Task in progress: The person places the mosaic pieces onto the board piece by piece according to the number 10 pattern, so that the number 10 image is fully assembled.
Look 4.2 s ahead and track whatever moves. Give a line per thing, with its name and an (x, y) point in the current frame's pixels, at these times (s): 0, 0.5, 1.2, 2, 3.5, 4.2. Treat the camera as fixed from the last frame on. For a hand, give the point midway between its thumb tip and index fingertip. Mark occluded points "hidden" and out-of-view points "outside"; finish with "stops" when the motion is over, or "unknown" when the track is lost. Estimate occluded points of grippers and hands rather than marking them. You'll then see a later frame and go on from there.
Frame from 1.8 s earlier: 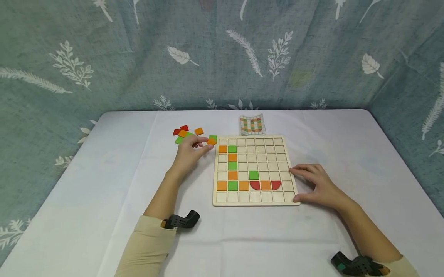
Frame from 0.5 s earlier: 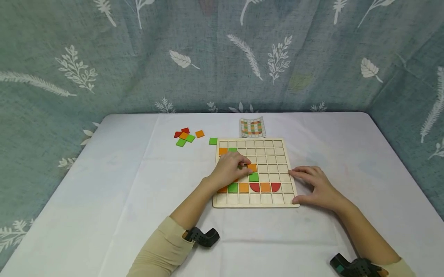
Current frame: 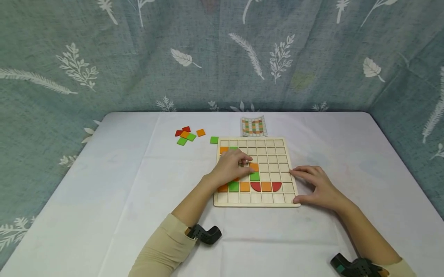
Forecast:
green square tile: (214, 140) (214, 140) (214, 140) (221, 140) (273, 169) (276, 176)
left hand: (244, 165) (219, 144) (206, 140) (213, 140) (265, 170) (269, 176)

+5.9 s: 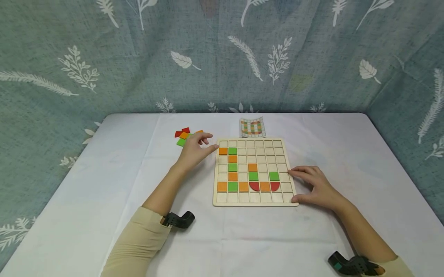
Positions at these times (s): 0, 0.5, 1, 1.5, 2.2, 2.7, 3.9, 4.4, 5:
green square tile: (180, 142) (180, 142) (183, 143) (196, 148) (230, 150) (251, 156) stops
left hand: (207, 142) (179, 138) (177, 143) (190, 148) (224, 151) (245, 156) (225, 147) (200, 137) (193, 134)

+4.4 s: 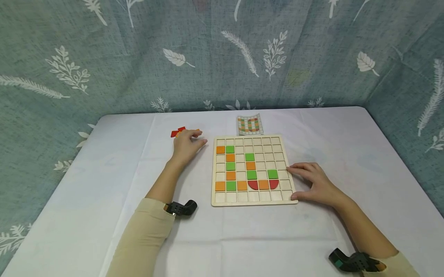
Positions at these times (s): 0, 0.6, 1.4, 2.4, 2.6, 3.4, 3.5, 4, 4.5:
orange square tile: (196, 133) (199, 133) (211, 135) (238, 143) (245, 146) (270, 161) (270, 163) stops
left hand: (197, 136) (189, 134) (201, 137) (228, 144) (235, 148) (260, 163) (260, 164) (261, 165) (245, 159)

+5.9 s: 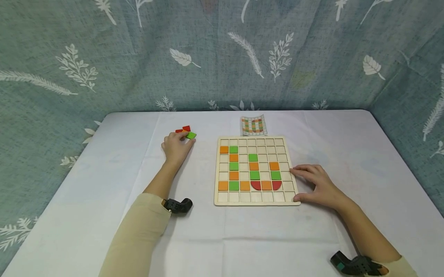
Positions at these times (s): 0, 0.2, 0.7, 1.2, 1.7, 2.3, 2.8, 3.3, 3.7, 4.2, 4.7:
green square tile: (191, 135) (192, 136) (202, 140) (218, 141) (239, 144) (265, 151) (272, 156) stops
left hand: (184, 135) (184, 136) (193, 141) (209, 142) (230, 145) (255, 152) (263, 156) (263, 155) (253, 150) (223, 134) (190, 129)

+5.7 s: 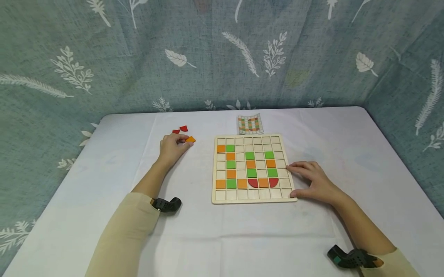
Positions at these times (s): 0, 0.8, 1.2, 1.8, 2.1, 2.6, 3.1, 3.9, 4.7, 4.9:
orange square tile: (191, 140) (197, 135) (204, 136) (225, 137) (239, 138) (251, 139) (258, 147) stops
left hand: (182, 139) (189, 136) (197, 136) (218, 138) (231, 138) (243, 138) (250, 146) (247, 143) (201, 132) (187, 128)

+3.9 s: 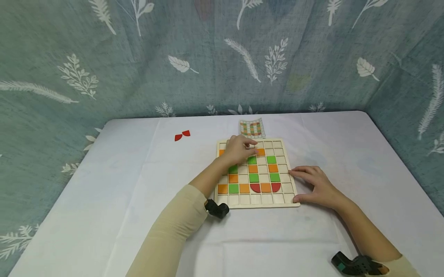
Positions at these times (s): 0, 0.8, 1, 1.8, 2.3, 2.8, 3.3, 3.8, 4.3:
red quarter-circle tile: (187, 133) (187, 133) (188, 134) (193, 135) (202, 143) (210, 148) (215, 147) (231, 148) (247, 152)
red quarter-circle tile: (178, 137) (178, 137) (180, 138) (189, 141) (194, 143) stops
left hand: (249, 147) (204, 136) (189, 132) (186, 134) (196, 141) (204, 148) (209, 148) (224, 149) (240, 152)

